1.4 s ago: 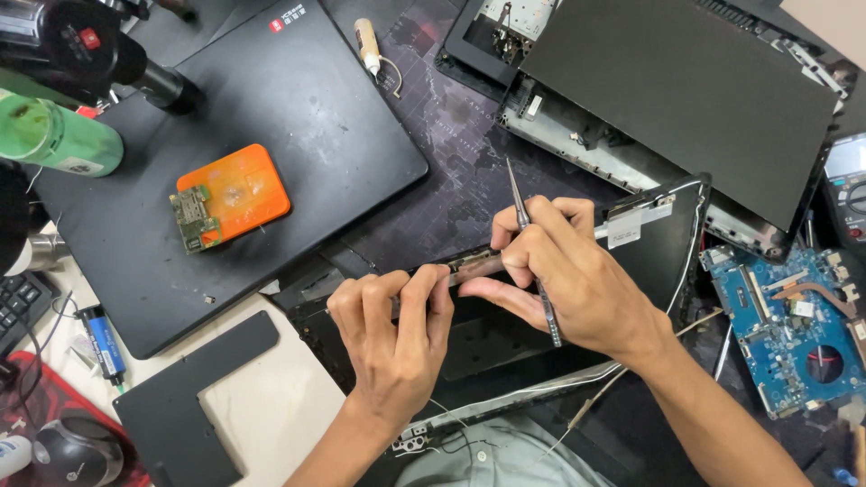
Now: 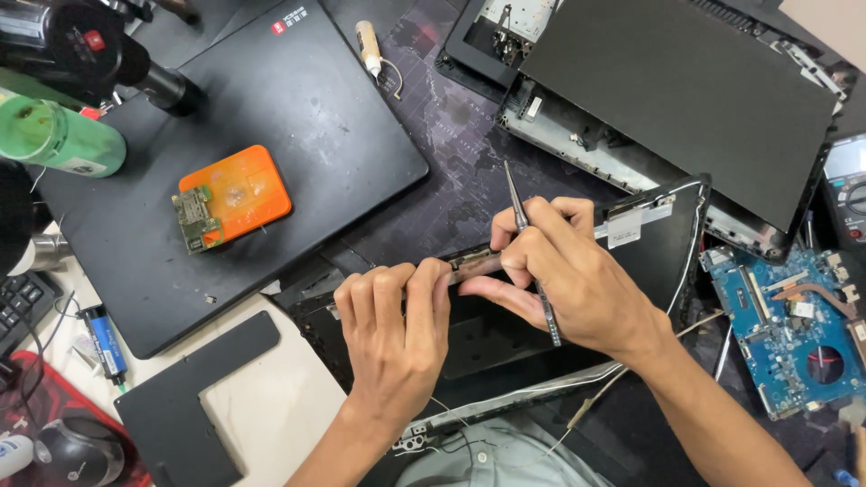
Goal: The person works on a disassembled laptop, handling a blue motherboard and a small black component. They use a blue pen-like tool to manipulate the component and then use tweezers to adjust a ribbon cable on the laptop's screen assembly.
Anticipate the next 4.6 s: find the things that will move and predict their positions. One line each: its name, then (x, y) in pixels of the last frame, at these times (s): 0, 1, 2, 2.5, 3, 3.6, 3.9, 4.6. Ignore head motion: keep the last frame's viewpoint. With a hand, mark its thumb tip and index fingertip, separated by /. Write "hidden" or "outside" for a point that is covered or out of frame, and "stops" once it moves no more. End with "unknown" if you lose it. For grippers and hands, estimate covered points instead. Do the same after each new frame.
black laptop screen back cover: (507, 331) (507, 330) (503, 328) (505, 332) (508, 330) (503, 329) (517, 314) (527, 323)
metal tweezers: (532, 253) (532, 254) (534, 259) (535, 259) (532, 260) (524, 255) (541, 228) (555, 223)
thin white cable: (444, 407) (441, 406) (409, 389) (378, 365) (379, 363) (377, 362) (391, 332) (423, 329)
left hand: (445, 274)/(434, 262) (445, 278)/(437, 266) (437, 280)/(423, 239) (441, 276)/(442, 260) (442, 271)/(444, 260) (437, 265)/(439, 257) (410, 216)/(386, 173) (418, 305)/(376, 262)
right hand: (472, 299)/(519, 279) (484, 298)/(519, 279) (475, 290)/(524, 285) (467, 291)/(522, 285) (470, 292)/(522, 286) (463, 290)/(512, 280) (489, 248)/(520, 230) (514, 235)/(544, 225)

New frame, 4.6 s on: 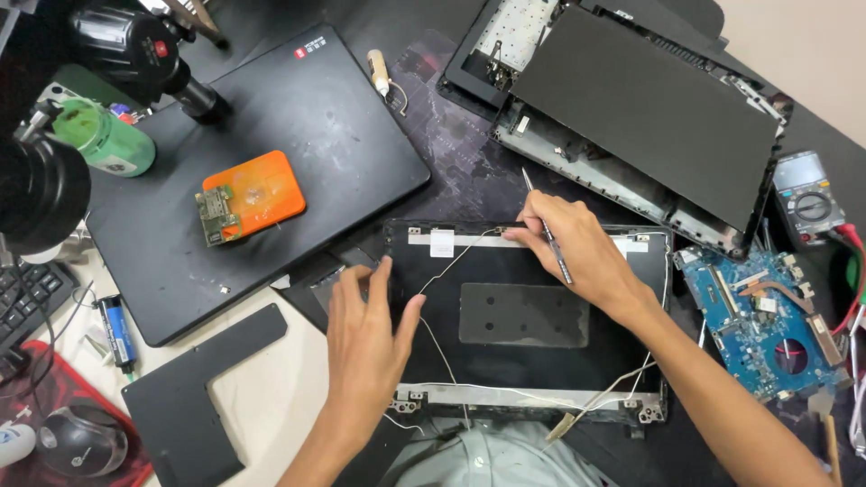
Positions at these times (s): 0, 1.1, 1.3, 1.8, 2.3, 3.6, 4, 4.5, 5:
metal tweezers: (547, 227) (522, 274) (520, 275) (530, 273) (533, 269) (551, 262) (532, 279) (505, 279) (502, 280)
thin white cable: (426, 325) (435, 325) (437, 329) (448, 331) (454, 335) (452, 338) (443, 331) (436, 328) (432, 330)
left hand: (422, 301)/(384, 262) (428, 276)/(421, 269) (441, 267)/(432, 256) (459, 248)/(456, 243) (478, 255)/(477, 251) (465, 246)/(455, 250) (441, 251)/(434, 254) (424, 247)/(415, 250) (421, 259)/(412, 262)
right hand: (510, 238)/(537, 229) (516, 284)/(514, 273) (518, 289)/(514, 275) (521, 285)/(520, 274) (518, 277)/(515, 264) (527, 263)/(549, 267) (515, 281)/(519, 276) (507, 293)/(498, 281) (502, 292)/(495, 281)

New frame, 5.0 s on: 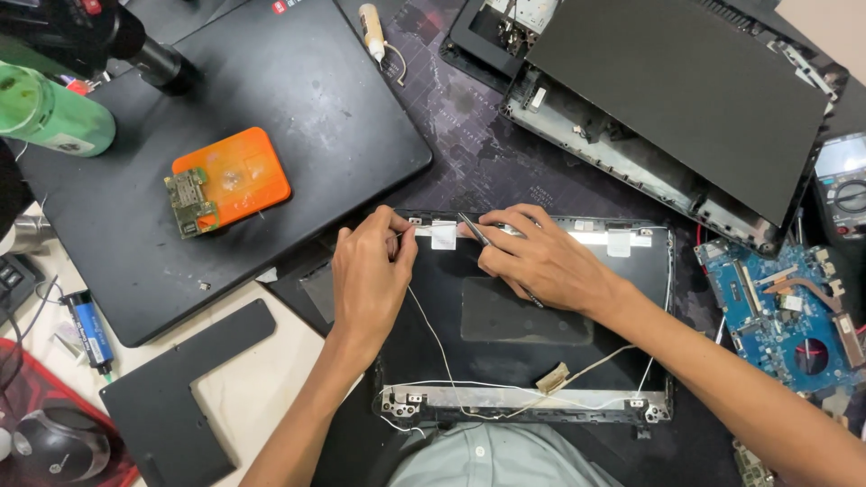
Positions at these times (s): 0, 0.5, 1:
metal tweezers: (499, 258) (490, 261) (476, 259)
right hand: (499, 272)/(492, 260) (500, 278)/(483, 261) (489, 277)/(468, 259)

